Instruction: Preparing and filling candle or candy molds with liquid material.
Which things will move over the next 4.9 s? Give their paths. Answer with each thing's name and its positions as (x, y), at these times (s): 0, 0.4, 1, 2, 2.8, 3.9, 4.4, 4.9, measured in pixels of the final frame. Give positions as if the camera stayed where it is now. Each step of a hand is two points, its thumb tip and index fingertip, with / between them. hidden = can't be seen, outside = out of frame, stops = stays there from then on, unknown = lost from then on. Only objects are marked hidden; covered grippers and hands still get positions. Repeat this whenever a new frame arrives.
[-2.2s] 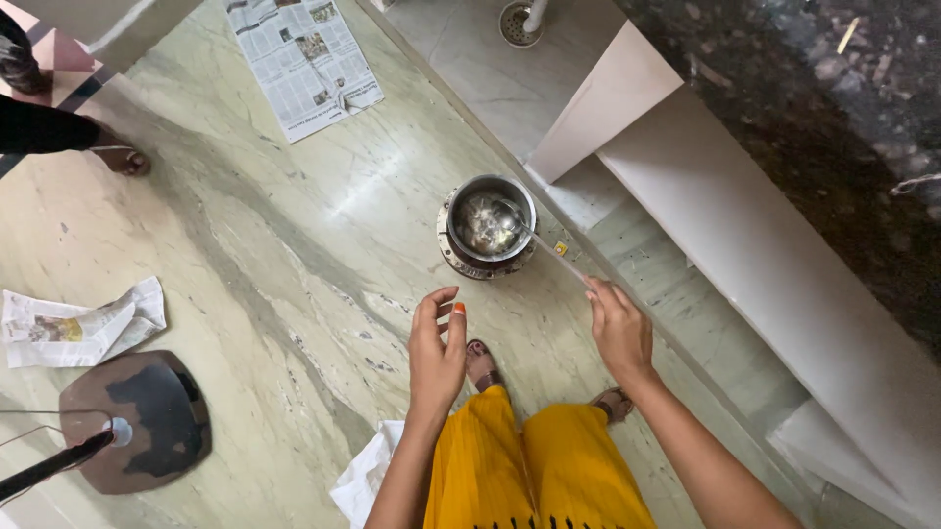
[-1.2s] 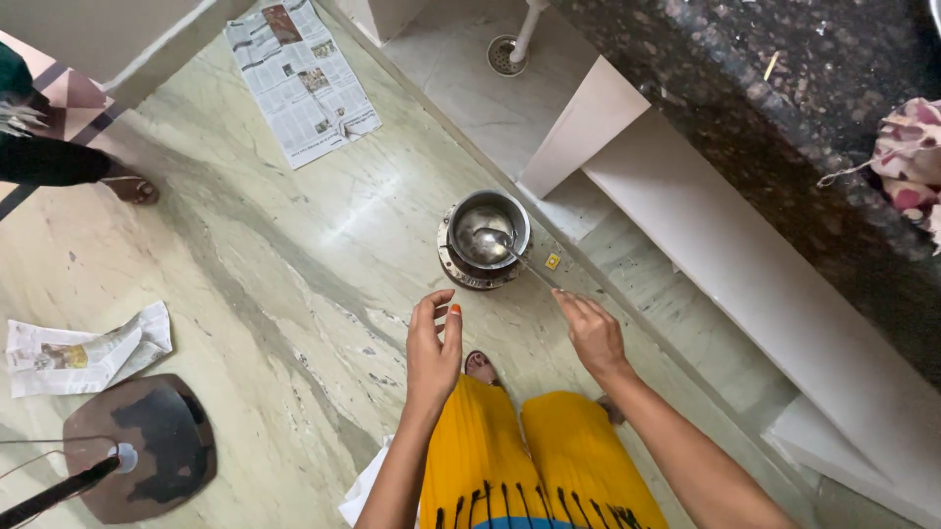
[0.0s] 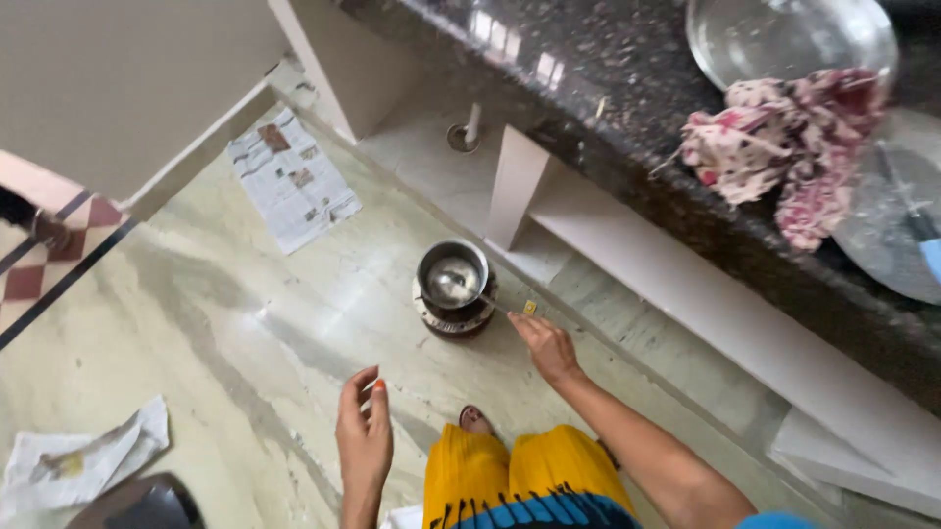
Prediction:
large steel ladle: (485, 298) (468, 304) (871, 249) (859, 277) hidden (827, 269) (868, 279) (868, 279)
small steel ladle: hidden outside outside outside outside outside (923, 216) outside
left hand: (379, 387)/(373, 371) (381, 379)/(374, 364) (518, 347)/(514, 343) (835, 301)/(812, 266) unknown
right hand: (535, 334)/(513, 312) (521, 339)/(506, 321) (927, 398)/(905, 363) (877, 398)/(882, 363) outside outside outside outside

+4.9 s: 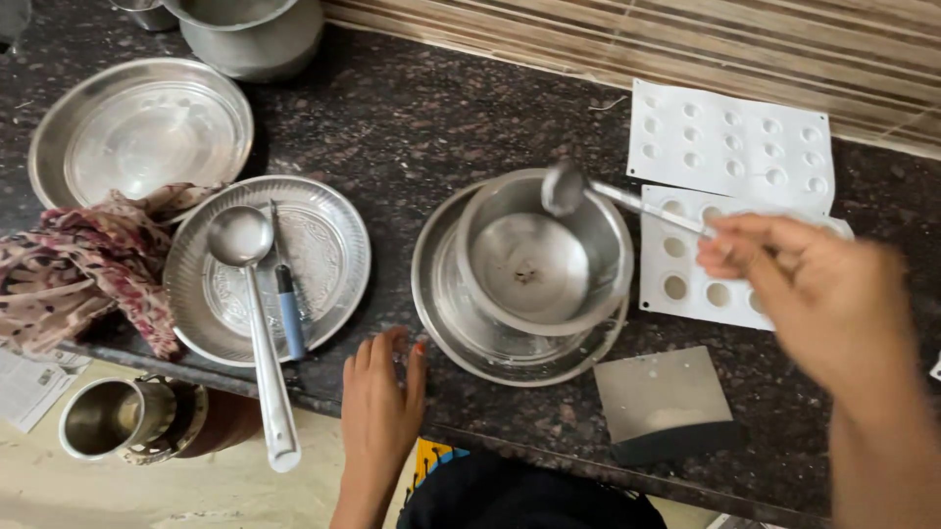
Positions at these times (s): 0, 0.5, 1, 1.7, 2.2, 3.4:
small steel ladle: (625, 200) (650, 247) (614, 250) (638, 250) (649, 262) (655, 293)
wide straight-sided steel pot: (541, 257) (541, 257) (571, 261) (599, 265) (605, 260) (610, 258)
left hand: (416, 347)/(401, 329) (433, 296)/(423, 293) (432, 295)/(416, 279) (439, 287)/(423, 266) (451, 278)/(435, 255) (469, 271)/(448, 242)
right hand: (720, 239)/(705, 228) (690, 284)/(688, 262) (657, 292)/(648, 264) (709, 298)/(679, 275) (727, 324)/(694, 290) (744, 360)/(693, 311)

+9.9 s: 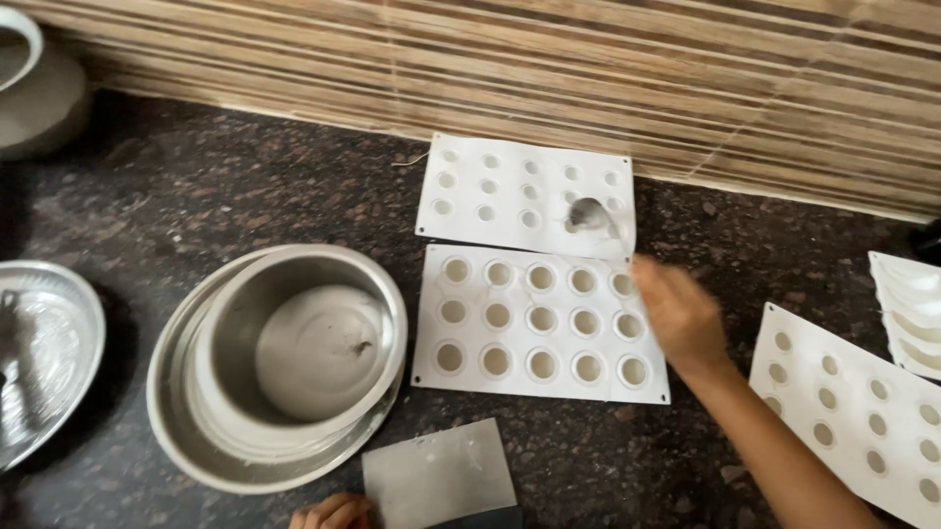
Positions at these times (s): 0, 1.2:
small steel ladle: (615, 235) (378, 309)
wide straight-sided steel pot: (303, 345) (400, 316)
left hand: (358, 496)/(355, 500) (198, 417)/(162, 390)
right hand: (635, 276)/(637, 264) (415, 355)/(404, 332)

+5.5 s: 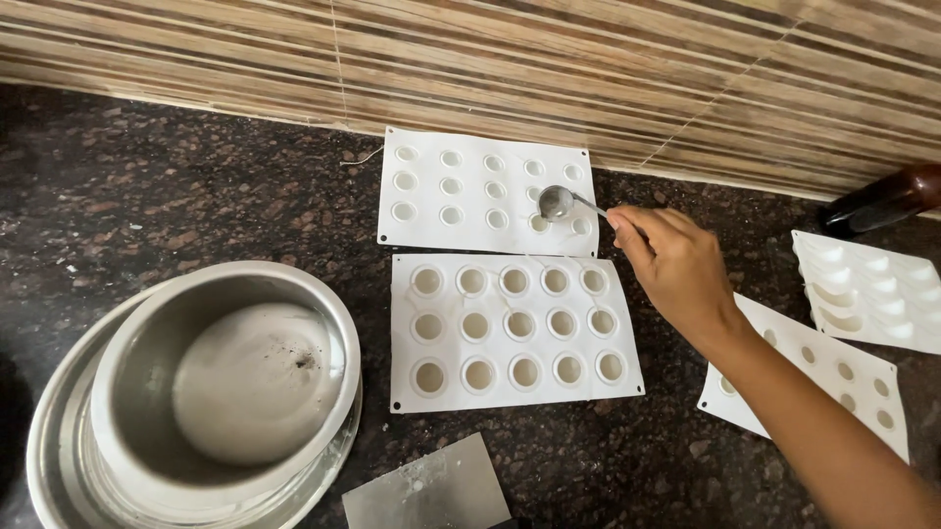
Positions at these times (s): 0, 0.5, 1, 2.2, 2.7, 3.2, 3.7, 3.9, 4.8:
small steel ladle: (585, 204) (581, 212) (583, 228) (323, 330) (317, 339) (323, 339) (351, 339) (345, 336) (379, 351)
wide straight-sided steel pot: (228, 382) (228, 382) (228, 382) (230, 349) (237, 346) (257, 356) (278, 393) (282, 391) (279, 345)
right hand: (617, 226)/(615, 210) (597, 260)/(602, 242) (592, 284)/(593, 263) (375, 331)/(369, 312) (372, 335)/(367, 318) (374, 340)/(368, 319) (382, 383)/(370, 356) (385, 395)/(370, 369) (425, 423)/(418, 389)

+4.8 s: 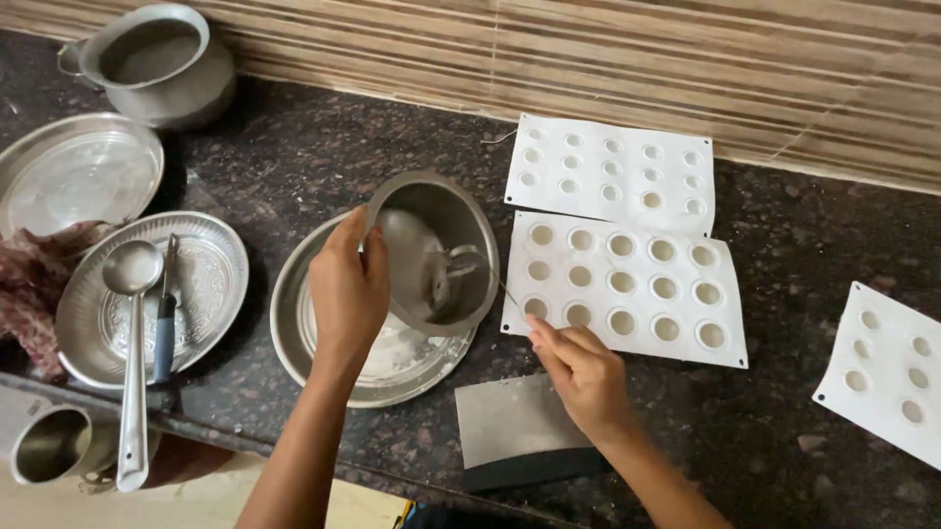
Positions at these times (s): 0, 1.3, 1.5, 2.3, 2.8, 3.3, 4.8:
small steel ladle: (497, 284) (771, 244) (766, 245) (758, 252) (753, 251) (750, 251) (740, 251)
wide straight-sided steel pot: (426, 256) (580, 117) (581, 115) (588, 112) (594, 111) stops
left hand: (374, 231)/(366, 208) (601, 100)/(612, 55) (599, 102)/(615, 55) (602, 103)/(624, 56) (607, 101)/(633, 55) (609, 99)/(636, 55) (617, 100)/(643, 58)
right hand: (528, 351)/(525, 319) (822, 295)/(805, 287) (818, 300)/(804, 288) (805, 303)/(788, 291) (801, 302)/(783, 291) (799, 304)/(781, 292) (792, 302)/(774, 291)

